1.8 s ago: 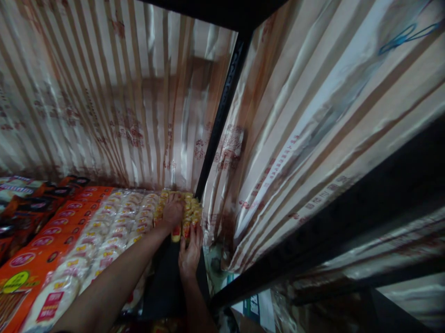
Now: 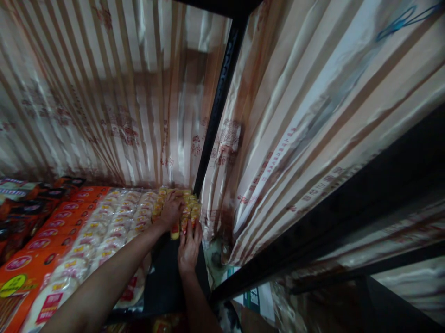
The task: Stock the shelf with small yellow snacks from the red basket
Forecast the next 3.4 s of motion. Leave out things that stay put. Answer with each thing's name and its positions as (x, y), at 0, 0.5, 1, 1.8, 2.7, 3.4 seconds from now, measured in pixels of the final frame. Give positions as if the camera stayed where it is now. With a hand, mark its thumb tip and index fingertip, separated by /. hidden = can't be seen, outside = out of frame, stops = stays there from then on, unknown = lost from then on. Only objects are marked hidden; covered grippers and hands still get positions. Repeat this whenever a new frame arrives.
small yellow snack pack with red label: (175, 229) (176, 222) (176, 219) (176, 217) (175, 226) (175, 226)
left hand: (182, 204)/(185, 204) (180, 225)/(179, 219) (180, 221)/(179, 218) (181, 218)/(181, 217) (170, 240)/(174, 230) (171, 239)/(174, 232)
right hand: (184, 232)/(189, 220) (188, 233)/(191, 225) (190, 234)/(189, 226) (191, 237)/(194, 223) (189, 237)/(186, 229) (185, 236)/(182, 231)

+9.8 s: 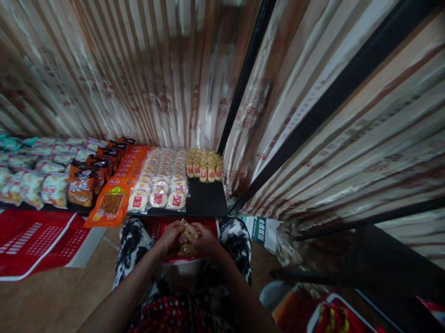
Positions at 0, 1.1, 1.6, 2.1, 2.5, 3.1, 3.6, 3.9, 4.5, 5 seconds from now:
small yellow snack pack with red label: (188, 232) (191, 222) (194, 214) (197, 210) (199, 206) (204, 198) (203, 190) (197, 179) (199, 173) (197, 171)
left hand: (188, 226)/(186, 228) (187, 221)/(187, 217) (190, 216)/(189, 213) (194, 207)/(192, 210) (193, 207)/(194, 210) (198, 206)/(197, 206) (198, 205)/(197, 199) (202, 188)/(200, 182) unknown
right hand: (190, 240)/(189, 227) (198, 215)/(196, 211) (200, 207)/(200, 212) (204, 200)/(204, 211) (209, 198)/(207, 202) (203, 199)/(204, 199) (205, 191)/(204, 186) (201, 184)/(201, 177) (201, 180)/(197, 174) (203, 181)/(198, 174)

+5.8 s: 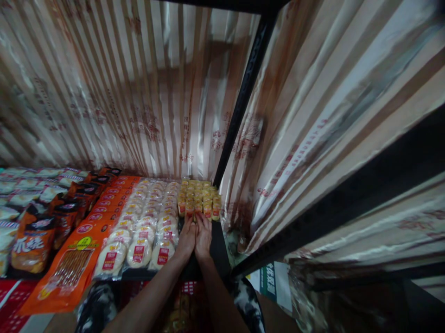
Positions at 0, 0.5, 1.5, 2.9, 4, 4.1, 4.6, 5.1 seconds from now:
left hand: (193, 224)/(193, 217) (193, 224)/(195, 219) (158, 248)/(164, 238) (55, 249)/(63, 223) outside outside outside outside
right hand: (199, 225)/(195, 215) (205, 222)/(209, 210) (167, 241)/(165, 228) (76, 239)/(94, 215) outside/(4, 238) outside outside outside

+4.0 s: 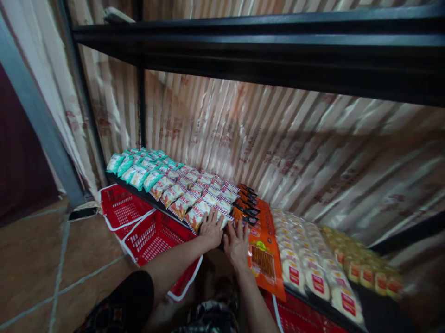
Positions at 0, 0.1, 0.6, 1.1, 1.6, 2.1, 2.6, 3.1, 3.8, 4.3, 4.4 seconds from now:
left hand: (223, 233)/(223, 216) (222, 230)/(222, 215) (216, 224)/(219, 212) (192, 231)/(202, 219) (173, 211)/(181, 200) (155, 192)/(159, 182) (140, 188)/(147, 180) (130, 178)/(134, 169) (126, 177)/(128, 169) (125, 175)/(128, 168) (125, 173)/(128, 165)
right hand: (228, 235)/(229, 224) (226, 235)/(226, 224) (216, 237)/(219, 223) (208, 240)/(213, 230) (180, 229)/(185, 213) (168, 220)/(173, 203) (142, 207)/(148, 193) (139, 190)/(144, 181) (133, 178)/(142, 174) (135, 177)/(145, 174) (135, 174)/(145, 171)

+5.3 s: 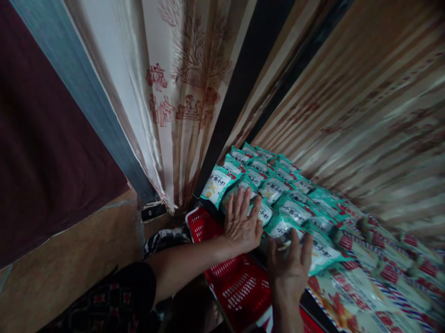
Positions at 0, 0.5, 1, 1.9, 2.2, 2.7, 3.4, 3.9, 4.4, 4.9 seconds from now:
teal and white snack bag: (282, 229) (283, 234) (287, 235) (285, 236) (284, 237) (285, 239) (286, 238) (292, 240) stops
left hand: (263, 224)/(262, 198) (266, 226)/(265, 199) (260, 227)/(256, 200) (258, 235)/(256, 207) (260, 232)/(258, 204) (261, 227)/(258, 201) (257, 225)/(255, 200) (249, 224)/(249, 201) (243, 220)/(239, 197) (240, 212)/(230, 189)
right hand: (272, 240)/(294, 230) (273, 241)/(298, 232) (276, 244)/(279, 237) (279, 248)/(282, 241) (290, 256)/(291, 249) (291, 257)/(291, 248) (284, 253)/(285, 245) (299, 258)/(296, 241) (264, 195)/(263, 186) (261, 189)/(256, 183)

